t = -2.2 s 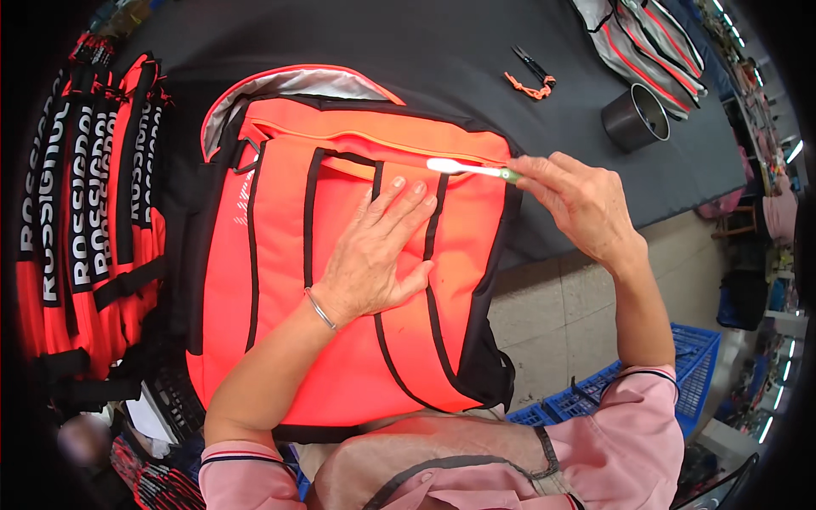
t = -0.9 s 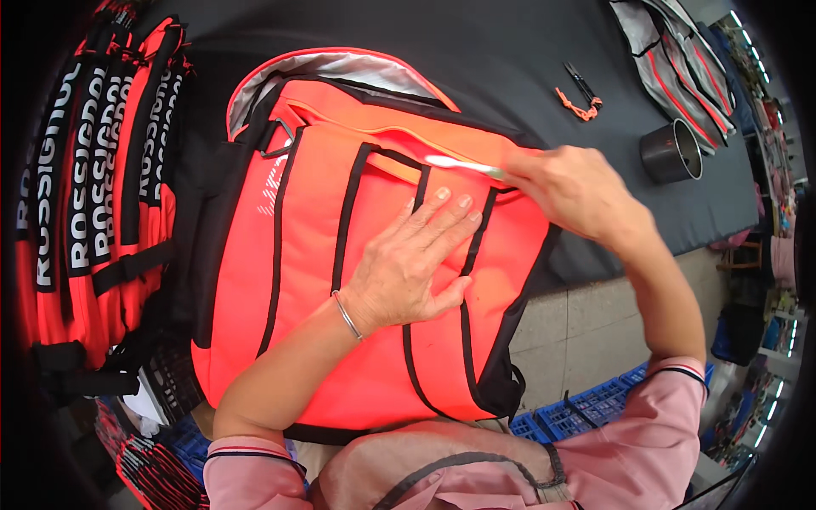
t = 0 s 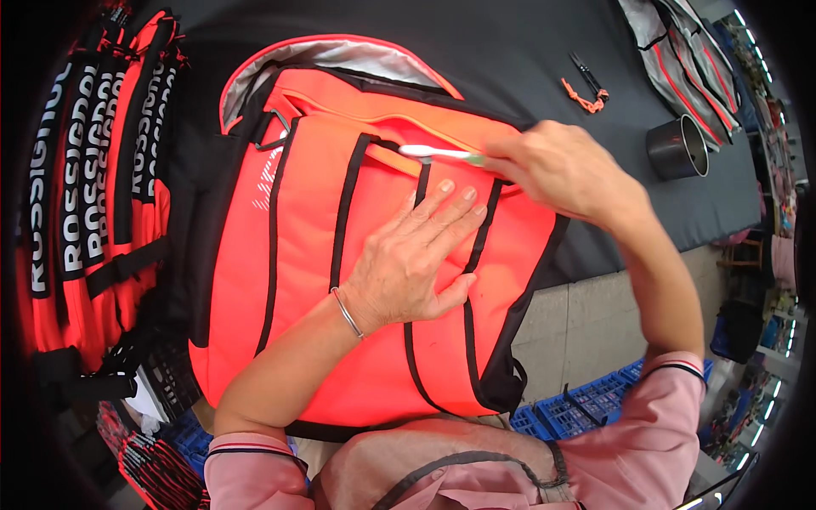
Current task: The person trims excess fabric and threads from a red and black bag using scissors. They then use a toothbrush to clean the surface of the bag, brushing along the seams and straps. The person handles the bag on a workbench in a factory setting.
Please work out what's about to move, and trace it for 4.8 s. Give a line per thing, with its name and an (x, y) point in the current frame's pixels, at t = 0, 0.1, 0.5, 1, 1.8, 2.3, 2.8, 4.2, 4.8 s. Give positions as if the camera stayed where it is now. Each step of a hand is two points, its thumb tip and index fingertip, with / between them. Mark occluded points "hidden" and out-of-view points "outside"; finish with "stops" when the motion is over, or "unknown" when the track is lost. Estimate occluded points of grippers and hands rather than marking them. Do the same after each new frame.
red and black backpack: (366, 249) (363, 248) (360, 255) (347, 256) (352, 246) (347, 271) (355, 262) (361, 257) (373, 254)
white and green toothbrush: (459, 156) (441, 167) (466, 164) (427, 148) (358, 121) (388, 113) (416, 107) (528, 92) (495, 155)
left hand: (466, 271)/(483, 211) (462, 268)/(479, 212) (352, 218)/(349, 161) (350, 235)/(346, 181) (358, 233)/(356, 178) (375, 222)/(369, 169) (379, 213)/(374, 160) (348, 226)/(347, 173) (335, 233)/(350, 178)
right hand: (494, 173)/(503, 165) (482, 177)/(489, 169) (500, 173)/(516, 169) (455, 152)/(471, 146) (406, 131)/(409, 127) (419, 115)/(433, 109) (445, 108)/(463, 107) (558, 115)/(563, 110) (524, 164)/(552, 162)

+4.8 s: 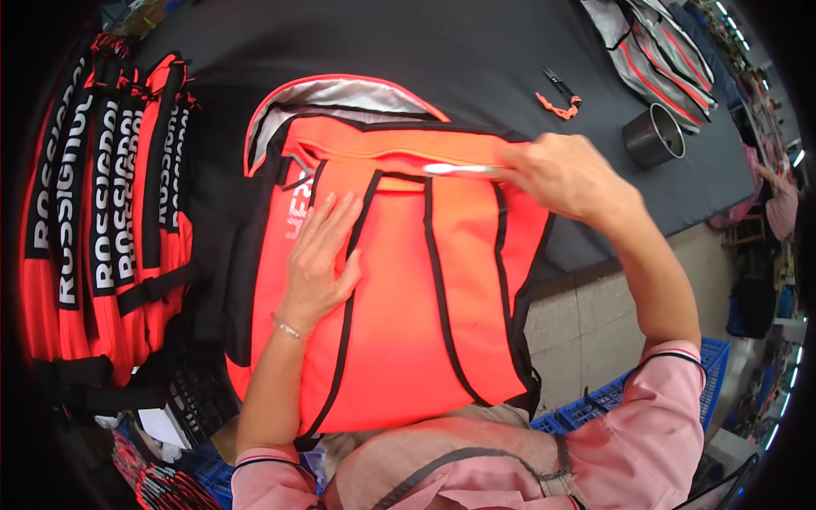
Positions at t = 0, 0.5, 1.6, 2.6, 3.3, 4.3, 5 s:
red and black backpack: (385, 268) (409, 260) (379, 301) (370, 288) (360, 308) (359, 327) (350, 342)
white and green toothbrush: (482, 170) (553, 153) (563, 244) (576, 172) (274, 228) (302, 236) (318, 239)
left hand: (350, 253)/(359, 203) (471, 278)/(478, 206) (335, 337)/(313, 275) (279, 357)/(253, 327) (298, 354)/(270, 328) (327, 380)/(292, 339) (333, 396)/(313, 355)
right hand: (507, 174)/(532, 169) (575, 171)/(588, 172) (527, 281)/(543, 274) (566, 206)/(578, 195) (276, 292)/(304, 273) (299, 302)/(306, 266) (294, 314)/(314, 287)

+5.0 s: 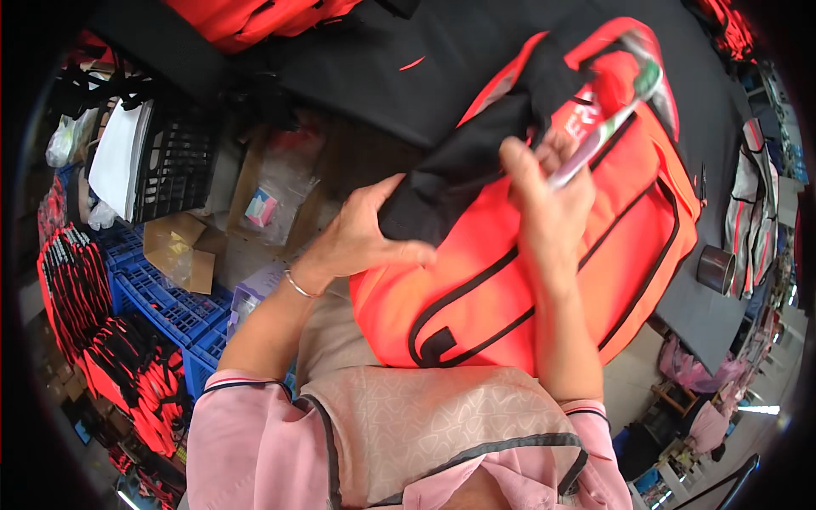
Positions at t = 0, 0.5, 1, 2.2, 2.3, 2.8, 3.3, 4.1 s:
red and black backpack: (523, 217) (528, 201) (535, 188) hidden hidden (574, 165) (595, 213) (622, 197)
white and green toothbrush: (609, 125) (483, 156) (709, 241) hidden hidden (739, 236) (645, 330) (627, 349)
left hand: (433, 256)/(431, 197) (409, 244)/(409, 206) (337, 163)/(332, 109) unknown
right hand: (502, 146)/(526, 141) (501, 196)/(512, 184) (686, 238)/(676, 247) unknown

